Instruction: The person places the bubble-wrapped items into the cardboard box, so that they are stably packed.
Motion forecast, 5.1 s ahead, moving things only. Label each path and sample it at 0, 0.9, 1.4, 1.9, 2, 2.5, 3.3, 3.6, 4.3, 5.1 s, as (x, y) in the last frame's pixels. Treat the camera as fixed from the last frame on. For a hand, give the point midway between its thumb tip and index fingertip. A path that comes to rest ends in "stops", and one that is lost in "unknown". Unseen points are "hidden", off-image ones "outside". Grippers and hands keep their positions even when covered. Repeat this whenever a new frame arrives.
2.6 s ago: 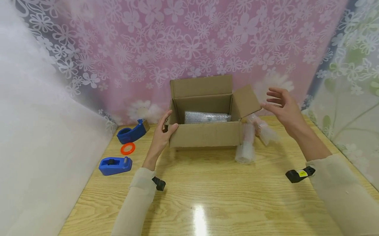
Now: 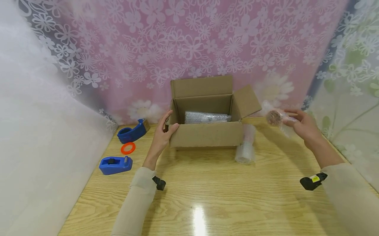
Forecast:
bubble-wrapped peach-colored item with a bulging middle: (277, 119) (275, 88) (255, 93) (243, 100) (242, 100) (231, 102) (215, 114) (213, 113) (208, 112) (201, 118)
right hand: (286, 114) (287, 84) (267, 89) (254, 96) (253, 95) (242, 97) (225, 110) (224, 109) (218, 108) (211, 114)

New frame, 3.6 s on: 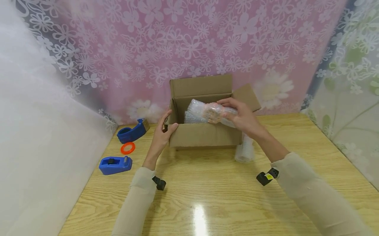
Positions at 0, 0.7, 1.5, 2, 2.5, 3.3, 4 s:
bubble-wrapped peach-colored item with a bulging middle: (212, 113) (207, 112) (200, 118) (201, 116) (204, 119) stops
right hand: (223, 109) (217, 107) (210, 114) (217, 108) (218, 107) (246, 104) (262, 112)

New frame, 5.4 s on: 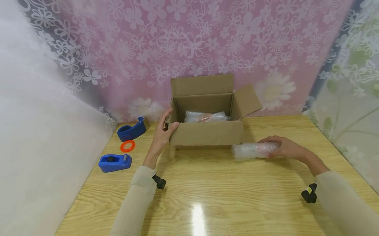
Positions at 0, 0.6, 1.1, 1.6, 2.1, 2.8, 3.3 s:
bubble-wrapped pink and white cylinder: (256, 150) (265, 151) (277, 142) (277, 135) (247, 110) (227, 104) (211, 111)
right hand: (265, 149) (274, 149) (287, 139) (289, 128) (260, 108) (238, 102) (223, 107)

